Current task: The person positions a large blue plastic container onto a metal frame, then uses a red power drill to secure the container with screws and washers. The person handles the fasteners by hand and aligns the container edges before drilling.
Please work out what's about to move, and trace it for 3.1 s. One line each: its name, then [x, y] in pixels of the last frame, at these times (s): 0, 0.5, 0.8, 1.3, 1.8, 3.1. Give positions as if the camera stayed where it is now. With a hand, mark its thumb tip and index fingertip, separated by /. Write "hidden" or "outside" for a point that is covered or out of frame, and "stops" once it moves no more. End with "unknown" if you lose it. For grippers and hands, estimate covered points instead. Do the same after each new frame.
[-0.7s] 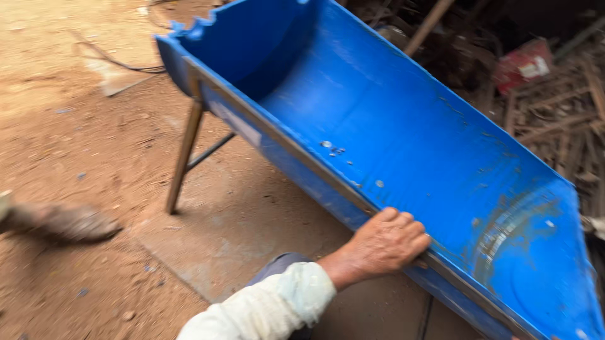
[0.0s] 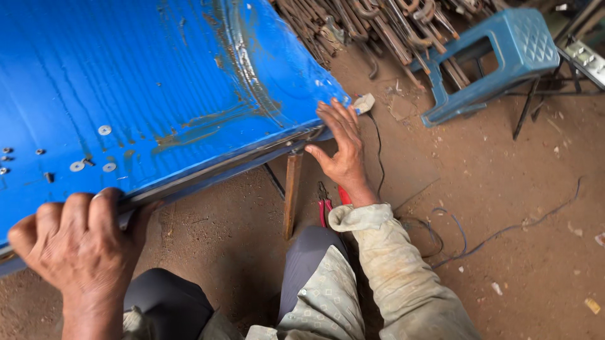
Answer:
silver open-ended wrench: hidden [501, 263] [501, 263] [430, 240] [322, 148] [322, 156]
left hand: [149, 207]/[107, 214] [130, 213]/[90, 215] [132, 214]/[93, 218] [187, 202]/[139, 176] [259, 153]/[275, 134] [265, 152]/[271, 137]

